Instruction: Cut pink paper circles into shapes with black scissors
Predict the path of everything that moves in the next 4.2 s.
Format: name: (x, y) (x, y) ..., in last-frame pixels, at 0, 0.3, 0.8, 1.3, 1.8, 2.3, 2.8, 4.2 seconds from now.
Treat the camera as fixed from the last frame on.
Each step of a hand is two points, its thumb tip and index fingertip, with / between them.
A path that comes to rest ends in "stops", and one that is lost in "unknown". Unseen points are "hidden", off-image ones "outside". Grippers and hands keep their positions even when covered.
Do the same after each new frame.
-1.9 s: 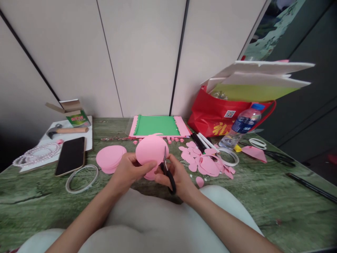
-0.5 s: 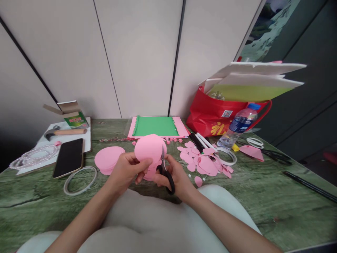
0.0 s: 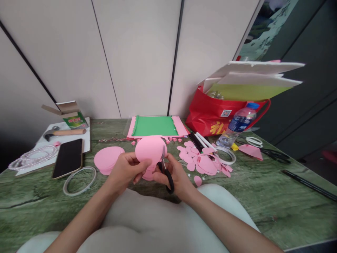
left hand: (152, 161)/(148, 168) (152, 160)/(148, 167) (152, 157)/(149, 162) (153, 162)/(145, 173) (153, 163)/(146, 174) (153, 161)/(147, 171) (152, 160)/(146, 170) (151, 159)/(143, 168)

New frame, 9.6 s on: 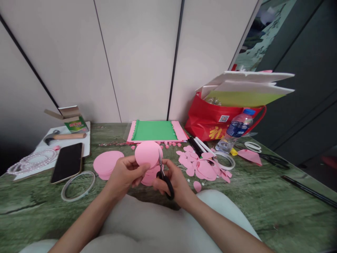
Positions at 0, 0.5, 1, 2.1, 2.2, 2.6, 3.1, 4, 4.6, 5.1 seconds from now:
left hand: (152, 166)/(148, 168) (154, 164)/(149, 174) (152, 169)/(146, 177) (150, 165)/(147, 168) (149, 164)/(145, 169) (151, 162)/(147, 173) (152, 167)/(145, 175) (150, 165)/(145, 169) (151, 163)/(146, 174) (153, 170)/(147, 178)
right hand: (149, 184)/(157, 167) (148, 188)/(154, 171) (147, 189)/(155, 169) (149, 185)/(156, 168) (149, 185)/(156, 169) (147, 188)/(153, 171) (147, 190)/(154, 170) (149, 186)/(155, 169) (146, 193)/(152, 173) (146, 195)/(154, 170)

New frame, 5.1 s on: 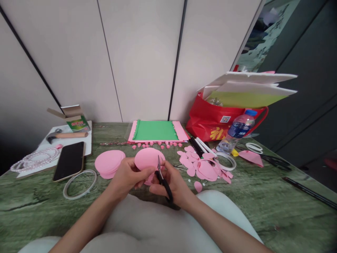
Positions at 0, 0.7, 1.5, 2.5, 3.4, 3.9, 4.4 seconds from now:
left hand: (154, 169)/(148, 177) (153, 164)/(150, 170) (155, 168)/(148, 174) (152, 165)/(148, 169) (152, 163)/(145, 172) (154, 167)/(149, 172) (152, 164)/(149, 168)
right hand: (147, 194)/(155, 169) (149, 188)/(157, 170) (148, 193)/(155, 170) (149, 189)/(157, 169) (148, 192)/(154, 170) (148, 194)/(154, 174) (148, 190)/(156, 177)

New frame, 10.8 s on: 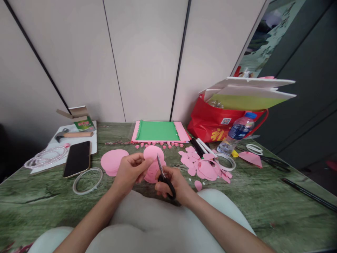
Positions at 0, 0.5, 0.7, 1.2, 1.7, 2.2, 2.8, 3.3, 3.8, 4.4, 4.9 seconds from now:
black-handled scissors: (163, 176) (163, 176) (163, 175) (163, 175) (162, 179) (162, 177) (162, 177) (163, 178) (164, 176) (169, 166) (178, 162)
pink paper circle: (152, 155) (152, 155) (153, 156) (152, 155) (151, 156) (152, 156) (152, 155) (152, 155) (153, 158) (155, 161) (162, 160)
left hand: (153, 159)/(148, 167) (155, 162)/(147, 172) (154, 161)/(146, 170) (152, 159)/(146, 165) (154, 161)/(147, 172) (154, 161)/(145, 172) (154, 161)/(145, 171) (155, 161)/(147, 169) (155, 163)/(148, 171) (156, 165)/(150, 173) (156, 168)/(147, 174)
right hand: (152, 187)/(157, 180) (151, 189)/(157, 178) (153, 187)/(157, 178) (154, 187)/(157, 179) (152, 191)/(156, 181) (152, 189)/(157, 180) (152, 192)/(157, 180) (153, 189)/(158, 180) (153, 187)/(158, 179) (158, 169)/(161, 170) (173, 153)/(174, 161)

